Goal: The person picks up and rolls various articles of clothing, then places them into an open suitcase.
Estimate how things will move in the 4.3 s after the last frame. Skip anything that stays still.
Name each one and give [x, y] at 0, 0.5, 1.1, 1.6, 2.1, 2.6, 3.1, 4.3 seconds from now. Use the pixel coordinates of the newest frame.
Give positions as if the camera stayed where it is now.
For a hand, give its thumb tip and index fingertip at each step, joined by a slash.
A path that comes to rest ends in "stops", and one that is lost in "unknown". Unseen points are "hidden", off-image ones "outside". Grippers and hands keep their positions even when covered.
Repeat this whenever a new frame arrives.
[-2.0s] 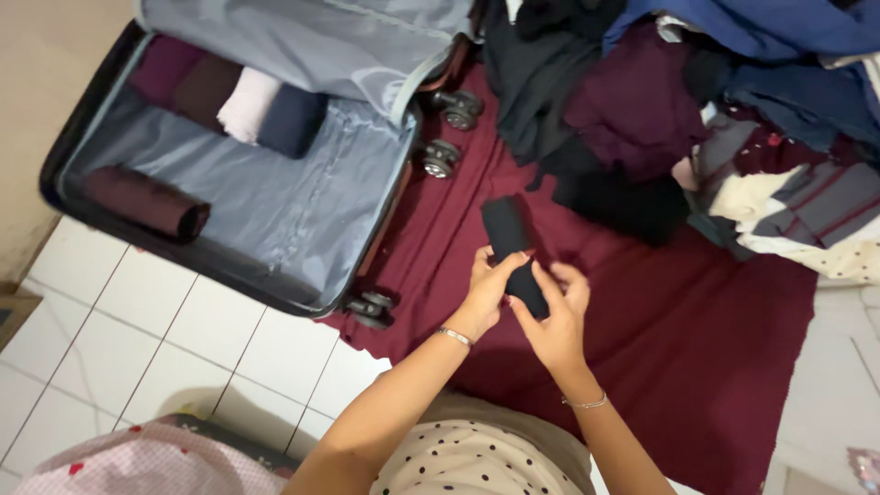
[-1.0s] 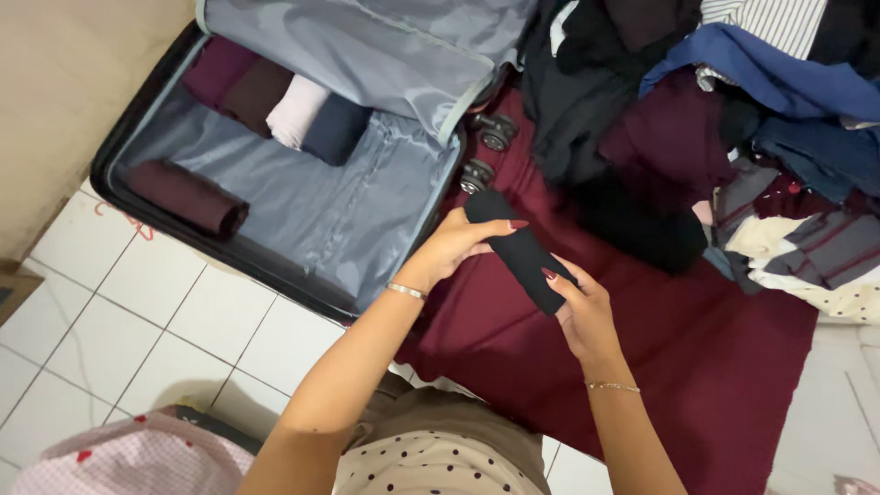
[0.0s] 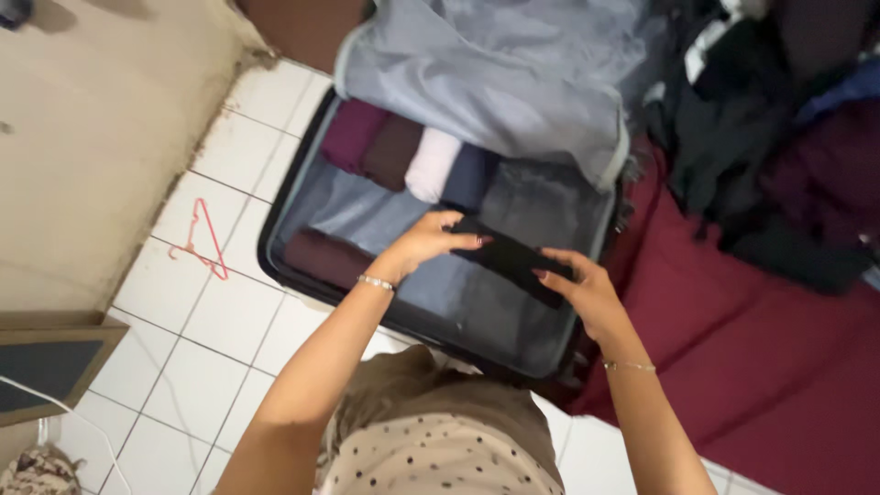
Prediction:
rolled black garment: [509, 258] [404, 244] [368, 236] [369, 239] [363, 239] [359, 238] [359, 235] [365, 238]
left hand: [479, 242]/[479, 234] [364, 244]/[368, 224] [329, 231]/[335, 213] [359, 239]/[373, 226] [362, 237]/[372, 232] [362, 241]/[370, 232] [359, 236]/[370, 225] [354, 246]/[369, 224]
right hand: [543, 277]/[542, 252] [432, 253]/[432, 235] [387, 239]/[393, 226] [390, 246]/[396, 236] [389, 243]/[398, 226] [377, 250]/[379, 227] [378, 254]/[381, 222] [399, 244]/[407, 223]

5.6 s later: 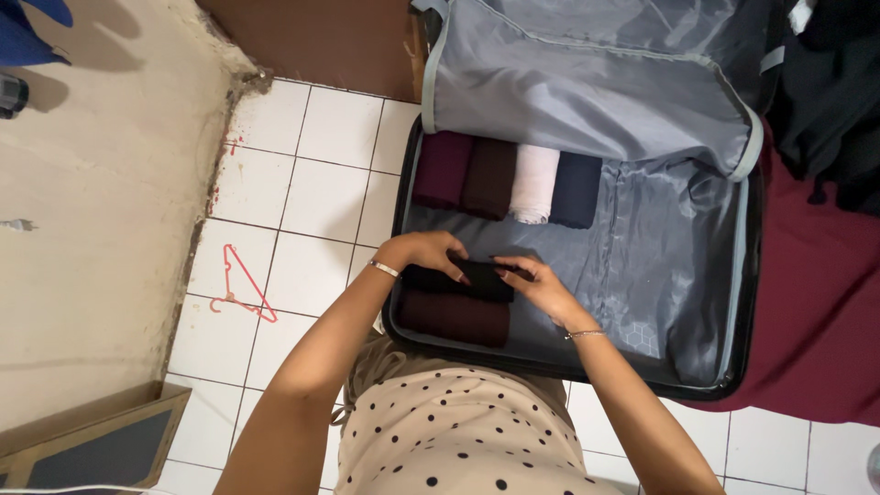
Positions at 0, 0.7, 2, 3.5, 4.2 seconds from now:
rolled black garment: [461, 279] [462, 282] [463, 286] [466, 283] [469, 239]
left hand: [457, 280]/[463, 259] [466, 274]/[462, 264] [468, 273]/[463, 265] [459, 296]/[466, 265] [461, 263]/[482, 231]
right hand: [503, 276]/[495, 261] [502, 273]/[498, 264] [495, 294]/[493, 274] [498, 269]/[508, 277] [499, 258]/[507, 235]

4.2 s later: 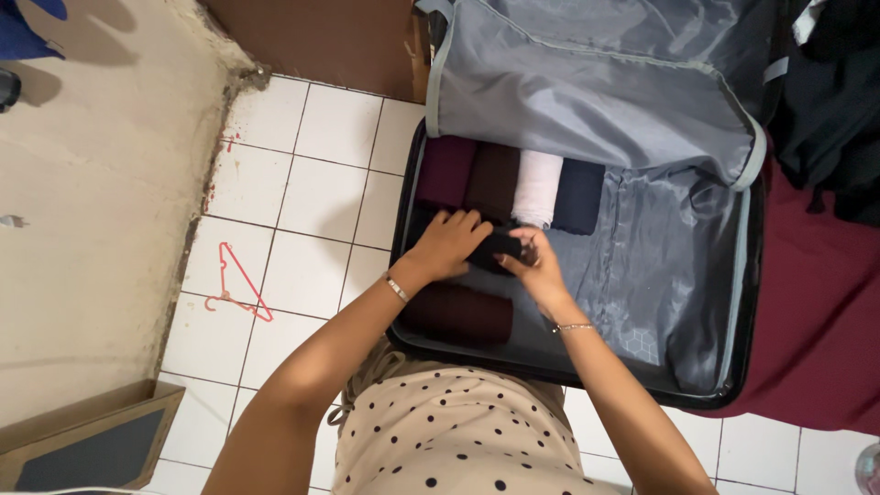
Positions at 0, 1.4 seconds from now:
left hand: [463, 265]/[485, 233] [461, 235]/[476, 223]
right hand: [501, 260]/[509, 237] [465, 326]/[471, 286]

